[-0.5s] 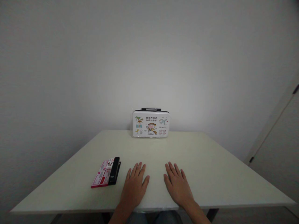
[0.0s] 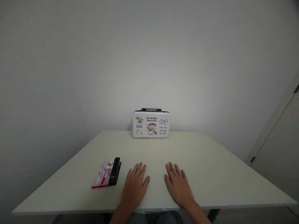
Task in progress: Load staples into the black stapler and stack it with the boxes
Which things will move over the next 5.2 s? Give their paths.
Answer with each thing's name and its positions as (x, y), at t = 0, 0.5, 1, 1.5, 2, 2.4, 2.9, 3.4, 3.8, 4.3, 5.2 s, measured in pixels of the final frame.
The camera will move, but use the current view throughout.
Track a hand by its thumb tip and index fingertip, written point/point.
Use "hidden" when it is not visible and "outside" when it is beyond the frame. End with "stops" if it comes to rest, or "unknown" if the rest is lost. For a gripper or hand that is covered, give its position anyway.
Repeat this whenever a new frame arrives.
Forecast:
black stapler: (115, 171) (115, 171) (115, 171) (115, 171) (115, 171) (115, 171) (115, 171) (115, 172) (137, 165) (143, 165) (151, 166)
red and white staple box: (106, 178) (106, 178) (106, 178) (106, 178) (106, 178) (106, 178) (106, 178) (106, 178) (106, 178) (106, 178) (133, 188)

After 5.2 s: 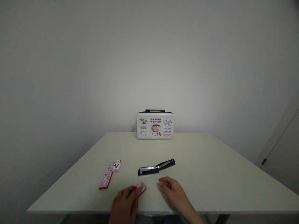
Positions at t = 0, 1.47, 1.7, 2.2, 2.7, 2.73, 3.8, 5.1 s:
black stapler: (156, 167) (156, 167) (156, 167) (156, 167) (159, 173) stops
red and white staple box: (140, 189) (152, 185) (158, 184) (161, 187) (151, 185) stops
left hand: (135, 197)/(141, 186) (151, 189)/(151, 175) (151, 187)/(152, 175) (150, 179)/(151, 174) (147, 181)/(147, 175) (147, 181)/(147, 175) (148, 181)/(147, 175) (143, 185)/(153, 173)

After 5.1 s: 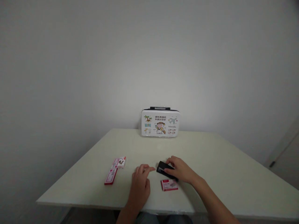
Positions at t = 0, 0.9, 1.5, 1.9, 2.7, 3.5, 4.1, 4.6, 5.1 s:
black stapler: (167, 170) (165, 176) (165, 175) (165, 175) (165, 176) (167, 175) (178, 173) (216, 173) (216, 175)
red and white staple box: (111, 176) (111, 176) (135, 184) (158, 179) (160, 183) (160, 183) hidden hidden hidden
red and white staple box: (116, 162) (116, 162) (116, 162) (116, 162) (145, 178) (158, 178) (171, 177) (210, 176) (211, 177)
small white box with dark picture: (122, 162) (122, 162) (122, 162) (122, 162) (122, 162) (134, 162) (169, 165) (203, 165) (202, 165)
left hand: (149, 183)/(158, 172) (141, 181)/(141, 169) (136, 194)/(136, 178) (160, 190)/(159, 171) (148, 187)/(148, 168) (133, 159)/(132, 159) (165, 162)/(164, 165) (201, 161)/(196, 164) (162, 169)/(161, 162)
right hand: (167, 170)/(167, 168) (164, 170)/(163, 166) (164, 170)/(163, 167) (163, 170)/(163, 168) (163, 170)/(163, 168) (162, 194)/(164, 171) (174, 191)/(171, 177) (215, 190)/(206, 180) (190, 181)/(185, 167)

